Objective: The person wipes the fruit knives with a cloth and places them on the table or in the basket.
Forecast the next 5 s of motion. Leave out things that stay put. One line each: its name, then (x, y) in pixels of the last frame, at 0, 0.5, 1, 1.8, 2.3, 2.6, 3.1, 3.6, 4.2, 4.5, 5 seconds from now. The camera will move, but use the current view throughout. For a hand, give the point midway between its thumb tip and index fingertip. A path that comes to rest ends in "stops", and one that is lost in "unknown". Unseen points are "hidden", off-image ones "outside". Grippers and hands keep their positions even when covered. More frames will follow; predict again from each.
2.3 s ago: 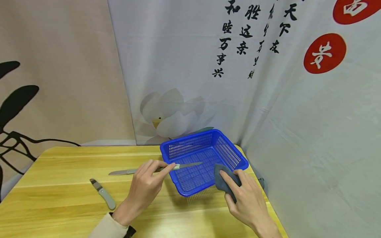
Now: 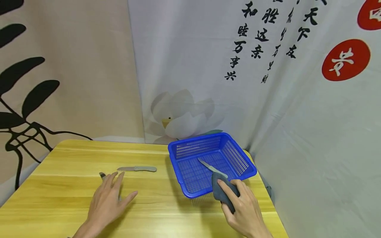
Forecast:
fruit knife with pale green handle: (103, 176) (103, 176) (109, 185) (113, 173) (153, 174) (172, 169) (172, 179) (173, 184) (167, 186) (167, 185) (172, 181)
dark gray cloth: (223, 189) (221, 189) (221, 190) (215, 186) (191, 178) (183, 178) (194, 168) (210, 157) (186, 180) (186, 180) (192, 175)
left hand: (128, 182) (111, 194) (104, 192) (114, 178) (155, 175) (169, 178) (170, 182) (171, 190) (171, 182) stops
right hand: (217, 190) (215, 190) (215, 191) (208, 188) (187, 179) (178, 181) (189, 169) (204, 159) (183, 182) (182, 183) (187, 177)

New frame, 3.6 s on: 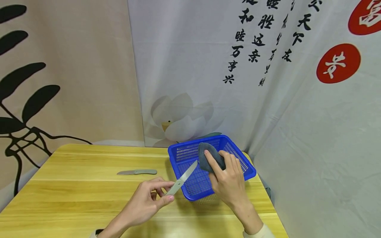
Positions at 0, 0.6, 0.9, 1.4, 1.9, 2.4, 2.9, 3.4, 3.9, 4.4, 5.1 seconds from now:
dark gray cloth: (210, 158) (188, 181) (187, 181) (193, 176) (203, 166) (204, 170) (188, 183) (193, 179) (204, 166) (212, 164) (190, 185)
right hand: (205, 161) (184, 183) (183, 185) (188, 179) (199, 167) (199, 172) (184, 186) (189, 181) (200, 169) (206, 168) (186, 186)

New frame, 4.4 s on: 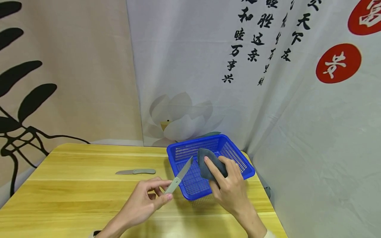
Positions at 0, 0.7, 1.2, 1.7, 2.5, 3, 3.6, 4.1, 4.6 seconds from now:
fruit knife with pale green handle: (177, 180) (173, 186) (177, 182) (180, 183) (174, 187) (176, 186) (182, 184) (180, 179) (175, 187)
dark gray cloth: (211, 165) (188, 186) (193, 180) (204, 168) (190, 187) (192, 184) (208, 166) (207, 172) (191, 187)
right hand: (205, 168) (185, 187) (190, 181) (200, 170) (187, 188) (189, 185) (205, 168) (203, 174) (187, 188)

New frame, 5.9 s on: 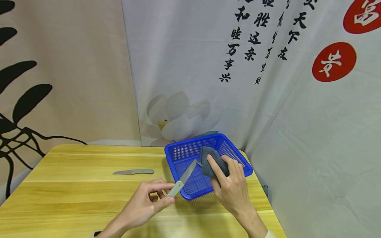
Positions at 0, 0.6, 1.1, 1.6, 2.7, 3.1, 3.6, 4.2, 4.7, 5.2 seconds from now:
fruit knife with pale green handle: (180, 184) (173, 186) (175, 186) (180, 182) (170, 172) (170, 174) (174, 174) (170, 172) (172, 175) (171, 176)
dark gray cloth: (213, 163) (189, 186) (191, 184) (202, 170) (194, 174) (187, 177) (195, 173) (213, 168) (190, 175) (188, 177)
left hand: (174, 194) (173, 188) (174, 189) (174, 192) (160, 173) (163, 174) (163, 175) (158, 173) (163, 175) (164, 175)
right hand: (208, 166) (186, 186) (187, 185) (197, 173) (190, 176) (183, 179) (192, 176) (209, 171) (187, 179) (184, 180)

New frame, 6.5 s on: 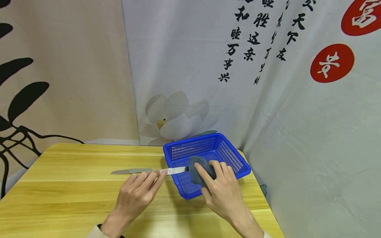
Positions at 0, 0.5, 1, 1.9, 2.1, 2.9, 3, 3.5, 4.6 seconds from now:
fruit knife with pale green handle: (169, 171) (170, 174) (176, 175) (180, 166) (186, 161) (195, 175) stops
fruit knife with pale green handle: (132, 171) (132, 171) (132, 171) (132, 171) (132, 171) (132, 171) (132, 171) (132, 171) (147, 173)
dark gray cloth: (201, 171) (186, 176) (194, 175) (232, 181) (233, 183) (233, 188) (232, 188) (230, 188) (229, 190)
left hand: (158, 173) (165, 174) (165, 175) (175, 168) (180, 166) (185, 160) (178, 159) (149, 165) (138, 174)
right hand: (196, 174) (182, 179) (191, 178) (225, 182) (228, 185) (226, 188) (226, 188) (224, 190) (222, 190)

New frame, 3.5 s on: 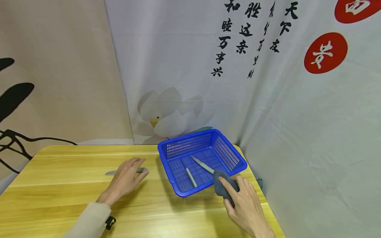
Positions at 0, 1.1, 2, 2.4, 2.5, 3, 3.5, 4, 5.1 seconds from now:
fruit knife with pale green handle: (114, 173) (135, 173) (137, 171) (150, 180) (152, 182) (159, 196) (162, 195) (161, 193) (160, 192)
dark gray cloth: (225, 185) (224, 186) (198, 181) (175, 181) (176, 180) (177, 185) (183, 174) (198, 159) (180, 179)
left hand: (143, 164) (132, 174) (124, 161) (139, 177) (142, 180) (156, 194) (160, 197) (160, 196) (161, 192)
right hand: (219, 187) (217, 187) (191, 183) (171, 183) (171, 182) (173, 185) (178, 175) (191, 163) (175, 181)

